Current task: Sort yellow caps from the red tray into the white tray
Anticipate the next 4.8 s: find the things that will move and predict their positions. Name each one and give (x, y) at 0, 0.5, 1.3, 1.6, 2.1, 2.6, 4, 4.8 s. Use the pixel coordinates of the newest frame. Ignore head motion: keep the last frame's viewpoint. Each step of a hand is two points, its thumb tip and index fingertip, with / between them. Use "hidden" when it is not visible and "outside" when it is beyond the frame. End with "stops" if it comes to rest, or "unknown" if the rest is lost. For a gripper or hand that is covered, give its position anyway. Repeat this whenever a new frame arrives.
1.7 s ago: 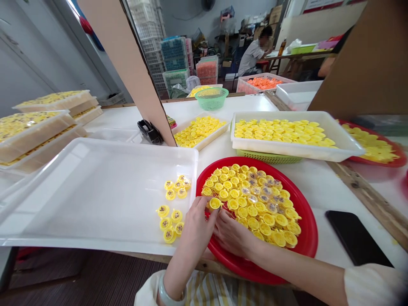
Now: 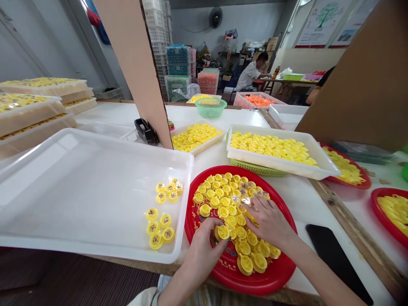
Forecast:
yellow plastic cap: (222, 232) (226, 234) (234, 238) (234, 236) (236, 237) (233, 233) (232, 247) (147, 218)
left hand: (223, 238)/(224, 226) (227, 241)/(227, 229) (236, 249)/(236, 231) (238, 245)/(237, 231) (239, 243)/(236, 234) (225, 226)/(230, 222) (236, 254)/(234, 233) (145, 212)/(147, 216)
right hand: (247, 213)/(243, 205) (250, 215)/(244, 211) (254, 224)/(250, 223) (253, 224)/(253, 225) (249, 230)/(248, 232) (242, 234)/(240, 238) (239, 246)/(245, 239) (256, 216)/(250, 208)

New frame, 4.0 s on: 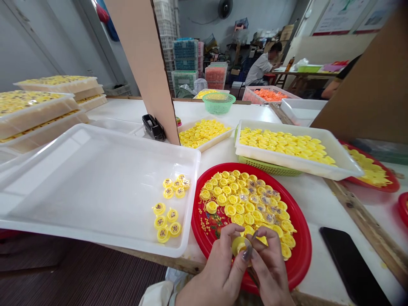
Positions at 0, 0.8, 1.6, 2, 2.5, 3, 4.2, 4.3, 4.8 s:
yellow plastic cap: (240, 246) (155, 212) stops
yellow plastic cap: hidden (236, 230) (237, 231) (233, 233) (233, 224) (242, 233) (258, 258) (257, 256) (252, 245)
left hand: (245, 253)/(243, 231) (152, 206)/(155, 210) (229, 235)/(232, 224) (235, 239)/(234, 226) (230, 231)/(233, 224) (242, 242)/(241, 229) (260, 269)/(263, 250) (259, 271)/(259, 245) (253, 263)/(249, 232)
right hand: (249, 245)/(254, 238) (265, 215)/(259, 207) (276, 215)/(272, 211) (283, 223)/(283, 217) (268, 230)/(261, 224) (258, 234)/(250, 228) (274, 261)/(278, 240) (272, 263)/(277, 239) (263, 255)/(271, 233)

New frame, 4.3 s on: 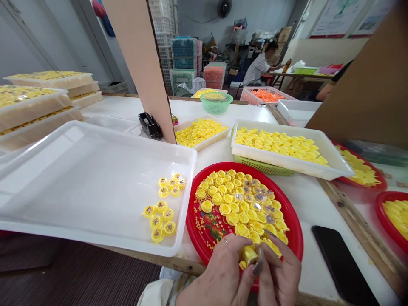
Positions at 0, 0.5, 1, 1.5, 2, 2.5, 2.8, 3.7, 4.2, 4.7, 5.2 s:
yellow plastic cap: (250, 254) (246, 243) (131, 198) (134, 202) (137, 206) stops
yellow plastic cap: hidden hidden hidden (232, 218) (234, 218) (227, 226) (224, 222) (226, 228) (225, 229) (233, 227) (241, 236)
left hand: (252, 269)/(252, 244) (247, 261)/(243, 231) (134, 194)/(134, 194) (165, 204)/(166, 199) (231, 226)/(232, 215) (227, 230)/(227, 222) (223, 229)/(224, 218) (225, 233)/(225, 223) (240, 234)/(231, 224) (225, 228)/(227, 216) (243, 240)/(245, 225)
right hand: (264, 261)/(270, 238) (256, 254)/(265, 232) (271, 221)/(267, 209) (262, 211)/(258, 205) (272, 216)/(272, 218) (279, 224)/(281, 224) (277, 226)/(279, 225) (268, 228)/(260, 221) (252, 231)/(247, 227) (243, 236)/(244, 225) (251, 242)/(255, 224)

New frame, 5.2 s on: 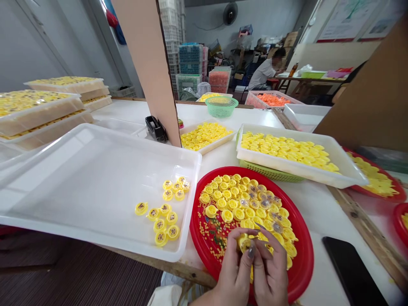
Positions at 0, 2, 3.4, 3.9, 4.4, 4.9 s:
yellow plastic cap: (246, 244) hidden (152, 200) stops
yellow plastic cap: hidden (227, 215) (235, 231) (229, 239) (235, 240) (245, 247)
right hand: (257, 251)/(261, 232) (277, 239)/(274, 220) (292, 245)/(286, 232) (289, 258)/(280, 243) (278, 250)/(270, 241) (257, 243)/(253, 252)

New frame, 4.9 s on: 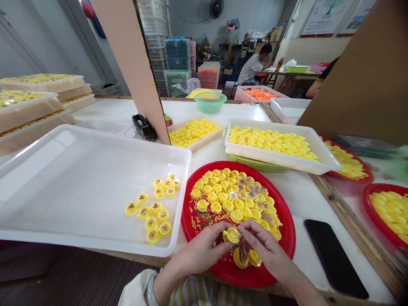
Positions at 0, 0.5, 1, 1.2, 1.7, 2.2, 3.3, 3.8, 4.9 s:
yellow plastic cap: (233, 235) (234, 234) (235, 247) (234, 244) (232, 244) (228, 238) (138, 183) (149, 189) (149, 189)
left hand: (235, 244)/(241, 235) (230, 243)/(239, 234) (239, 272)/(247, 243) (242, 250)/(245, 246) (241, 259)/(243, 231) (242, 249)/(239, 236) (148, 181)/(140, 180) (193, 208)/(197, 206) (224, 238)/(225, 229)
right hand: (244, 231)/(241, 239) (242, 244)/(233, 230) (249, 253)/(265, 220) (248, 255)/(264, 223) (247, 254)/(238, 240) (240, 248)/(227, 234) unknown

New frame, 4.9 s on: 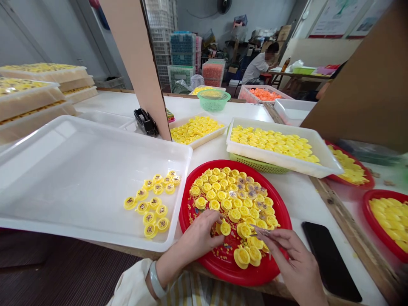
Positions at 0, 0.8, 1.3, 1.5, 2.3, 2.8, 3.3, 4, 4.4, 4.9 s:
yellow plastic cap: (224, 228) (223, 228) (222, 228) (223, 226) (234, 231) (237, 245) (242, 247) stops
left hand: (221, 236)/(223, 227) (227, 236)/(222, 224) (230, 233)/(230, 223) (227, 233)/(229, 221) (236, 235)/(241, 232) (241, 253)/(242, 238) (246, 256)/(248, 245) (257, 267)/(247, 241) (252, 257)/(247, 243) (252, 261)/(247, 242)
right hand: (265, 238)/(268, 236) (257, 232)/(250, 220) (255, 224)/(251, 220) (248, 228)/(246, 227) (237, 237)/(232, 227) (244, 245)/(236, 242) (248, 252)/(240, 241) (254, 253)/(247, 245) (251, 252)/(244, 251) (254, 254)/(246, 241)

